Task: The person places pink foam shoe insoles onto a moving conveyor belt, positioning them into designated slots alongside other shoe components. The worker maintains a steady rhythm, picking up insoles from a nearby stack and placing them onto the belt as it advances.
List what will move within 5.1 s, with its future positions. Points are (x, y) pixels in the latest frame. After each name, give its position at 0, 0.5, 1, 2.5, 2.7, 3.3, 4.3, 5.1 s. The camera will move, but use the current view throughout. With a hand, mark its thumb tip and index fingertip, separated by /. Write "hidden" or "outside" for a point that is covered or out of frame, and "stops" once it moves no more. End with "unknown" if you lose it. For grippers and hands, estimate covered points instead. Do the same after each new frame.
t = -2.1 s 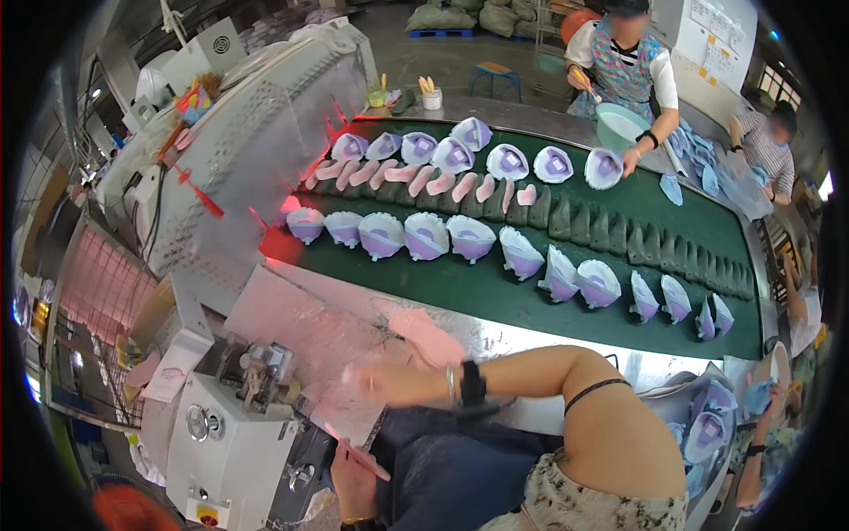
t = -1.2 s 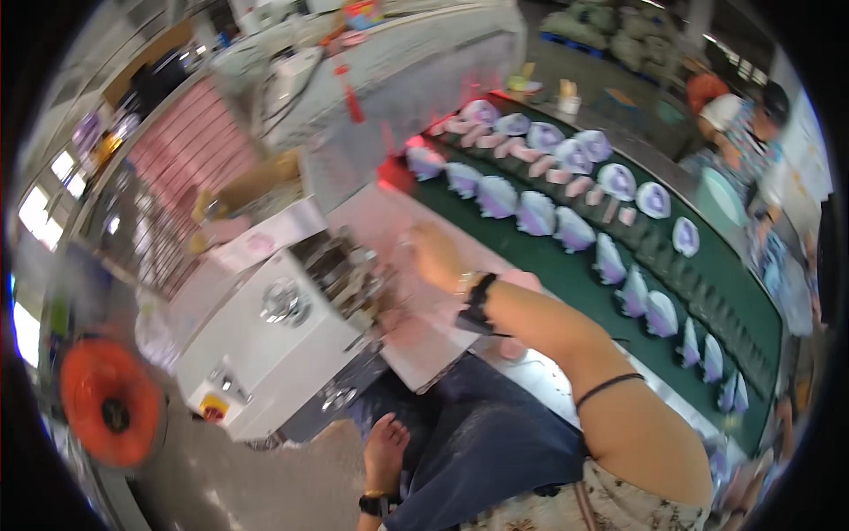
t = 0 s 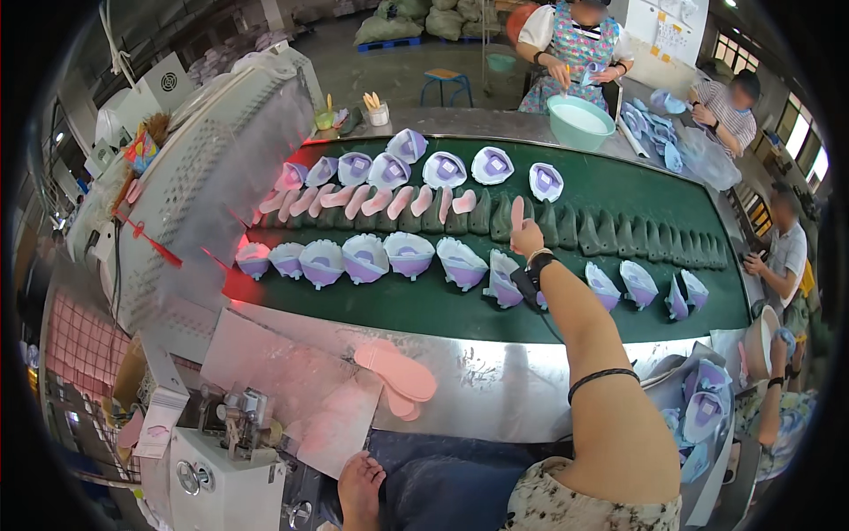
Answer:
pink foam insole: (517, 216) (489, 211) stops
small stack of pink insoles: (397, 372) (397, 372) (401, 386) (381, 228) (387, 184) (411, 370) (354, 503) (387, 494)
left hand: (356, 459)/(366, 454) (383, 426)/(387, 416) (377, 410)/(369, 397) (269, 493)/(266, 493) (279, 502)/(276, 502) (134, 421)/(133, 418) (343, 506)/(339, 487) (371, 486)/(378, 476)
right hand: (516, 231)/(520, 227) (442, 286)/(441, 280) (416, 391)/(411, 367) (388, 228)/(390, 234) (398, 192)/(400, 189) (429, 370)/(419, 347) (378, 497)/(386, 483) (387, 481)/(376, 469)

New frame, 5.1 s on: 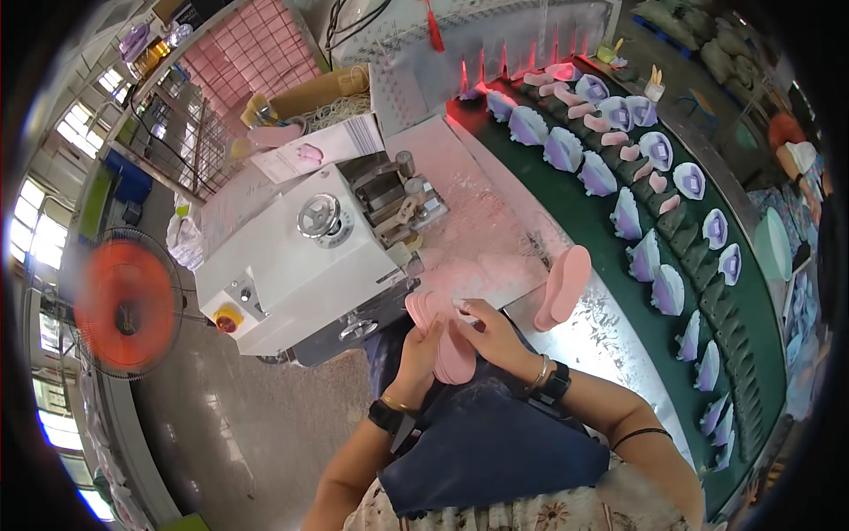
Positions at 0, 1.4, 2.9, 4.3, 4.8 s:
small stack of pink insoles: (444, 337) (418, 368) (433, 371) (464, 374) (438, 372)
pink foam insole: hidden (499, 151) (682, 215) stops
pink foam insole: hidden hidden (465, 244) (690, 241) (690, 238)
left hand: (439, 319)/(449, 317) (410, 358)/(421, 356) (421, 349)/(447, 350) (464, 363)/(476, 363) (440, 354)/(454, 350)
right hand: (461, 323)/(460, 306) (493, 163)/(491, 168) (471, 246)/(473, 235) (676, 251)/(681, 247) (490, 317)/(490, 317)

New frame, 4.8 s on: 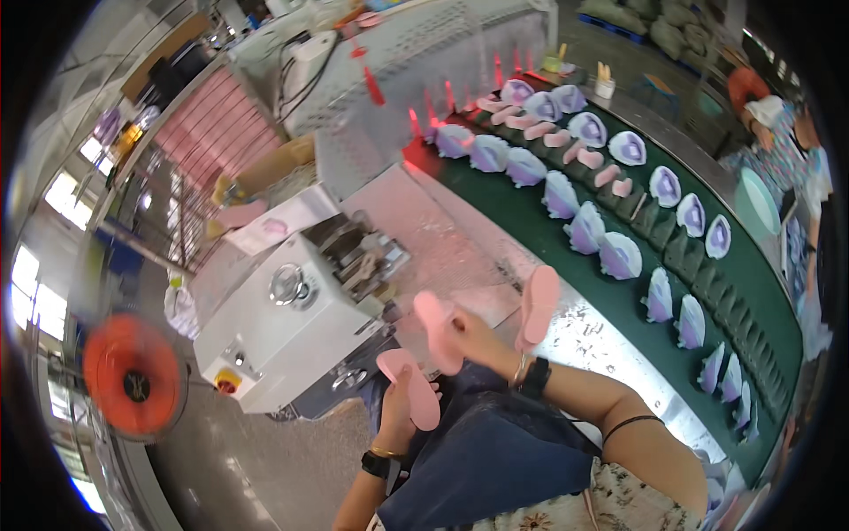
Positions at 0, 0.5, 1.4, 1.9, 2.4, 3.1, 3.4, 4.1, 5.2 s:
small stack of pink insoles: (411, 388) (408, 404) (433, 387) (440, 379) (417, 404) (411, 413) (439, 408) (454, 408) (449, 411)
pink foam insole: (438, 332) (417, 247) (654, 228) (651, 209) stops
pink foam insole: hidden hidden hidden hidden (418, 268) (454, 191) (630, 214) (664, 232) (672, 227)
left hand: (407, 371)/(422, 366) (397, 389)/(416, 387) (431, 379)/(433, 364) (437, 370)/(437, 356) (400, 384)/(427, 382) (395, 391)/(418, 388) (427, 385)/(447, 388) (444, 396)/(459, 406) (438, 401)/(455, 403)
right hand: (442, 329)/(445, 330) (427, 247)/(434, 233) (643, 241)/(646, 241) (461, 341)/(458, 332) (426, 267)/(431, 252) (460, 212)/(459, 212) (617, 226)/(622, 226) (616, 217)/(617, 210) (639, 231)/(642, 231)

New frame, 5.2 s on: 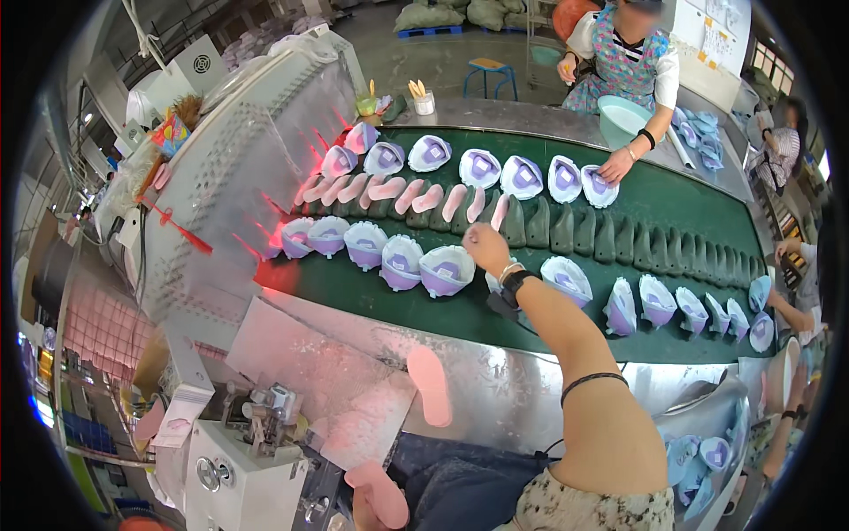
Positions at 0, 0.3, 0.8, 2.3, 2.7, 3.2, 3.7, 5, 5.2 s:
small stack of pink insoles: (379, 493) (373, 478) (380, 511) (390, 495) (367, 493) (386, 516) (384, 521) (389, 508) (392, 527)
pink foam insole: (499, 212) (491, 216) (491, 216) (488, 219) (477, 232) stops
pink foam insole: hidden hidden (317, 431) (507, 225) stops
pink foam insole: hidden hidden hidden hidden (342, 480) (293, 421) (273, 370) (530, 240) (530, 240)
pink foam insole: hidden hidden hidden hidden hidden hidden hidden (374, 494) (327, 443)
left hand: (365, 489)/(381, 483) (358, 479)/(367, 469) (357, 499)/(374, 487) (378, 484)/(387, 474) (349, 482)/(359, 467) (361, 507)/(386, 494) (361, 514)/(382, 504) (375, 496)/(386, 485) (371, 514)/(391, 503)
right hand: (466, 240)/(469, 237) (382, 419)/(384, 410) (321, 409)/(326, 400) (488, 243)/(487, 231) (370, 476)/(376, 467) (318, 400)/(316, 385) (290, 363)/(297, 363) (382, 466)/(389, 460) (338, 408)/(346, 406)

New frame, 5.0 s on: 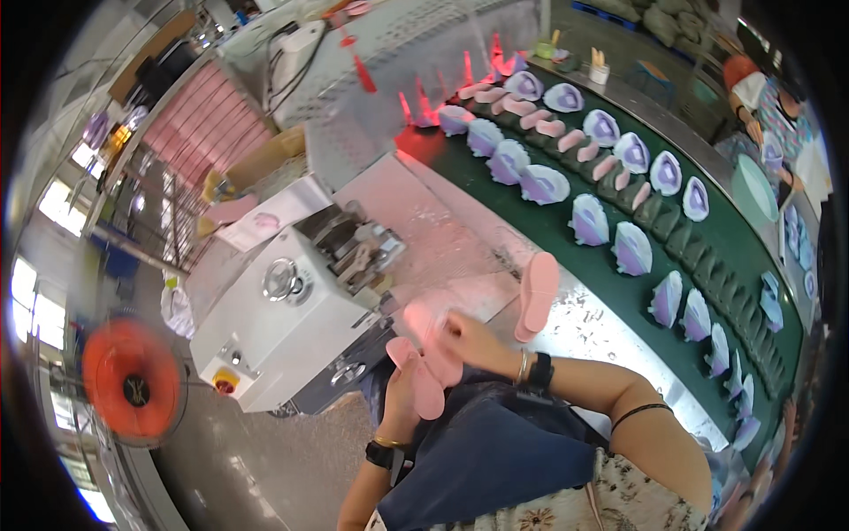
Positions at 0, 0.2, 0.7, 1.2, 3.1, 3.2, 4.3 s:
small stack of pink insoles: (417, 380) (409, 400) (412, 406) (413, 393) (411, 411) (413, 408) (433, 386)
pink foam insole: (432, 341) (411, 278) (403, 253) (528, 180) (653, 198) stops
pink foam insole: hidden hidden hidden hidden (423, 188) (436, 182) (665, 216)
left hand: (411, 360)/(424, 356) (398, 377)/(420, 375) (398, 390)/(418, 386) (405, 380)/(420, 377) (393, 394)/(422, 388) (395, 393)/(422, 387) (414, 367)/(429, 361)
right hand: (439, 328)/(445, 328) (418, 264)/(425, 266) (408, 236)/(415, 226) (525, 192)/(527, 194) (418, 213)/(426, 215) (431, 208)/(437, 212) (454, 364)/(463, 362)

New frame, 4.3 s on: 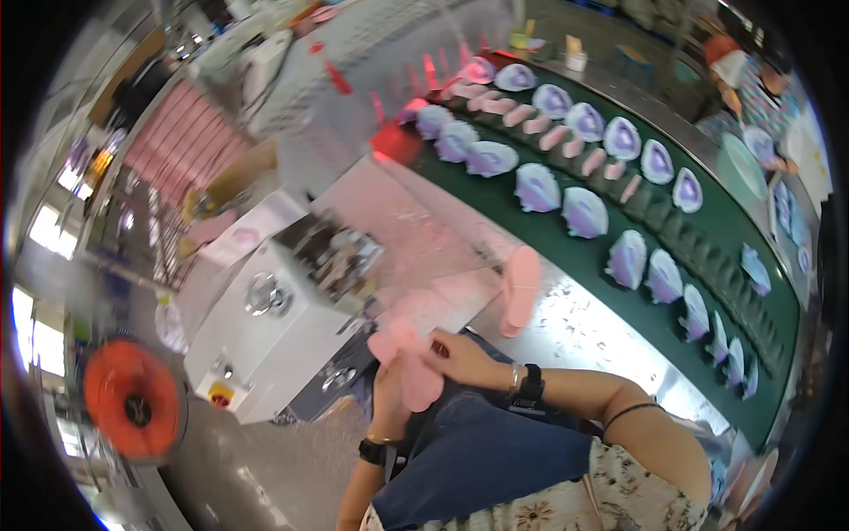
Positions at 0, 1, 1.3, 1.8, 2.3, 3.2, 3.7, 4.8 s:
small stack of pink insoles: (411, 376) (392, 401) (404, 397) hidden hidden hidden hidden hidden
thick stack of pink insoles: (520, 289) (520, 289) (520, 289) (520, 289) (520, 289) (520, 289) (520, 289) (579, 320)
pink foam insole: (415, 353) (392, 194) (569, 177) (644, 194) (644, 194) (644, 194) (644, 194) hidden
pink foam insole: hidden hidden hidden (437, 382) (407, 303) (433, 182) (667, 216) (661, 210)
left hand: (391, 359)/(405, 352) (363, 381)/(401, 374) (380, 374)/(413, 370) (402, 360)/(429, 359) (401, 382)/(399, 369) (395, 390)/(401, 377) (426, 373)/(434, 365) (564, 365)/(536, 329)
right hand: (425, 352)/(435, 349) (388, 210)/(398, 213) (561, 187)/(564, 185) (562, 210)/(560, 202) (421, 291)/(418, 282) (425, 199)/(429, 205) (651, 229)/(655, 228) (597, 288)/(585, 285)

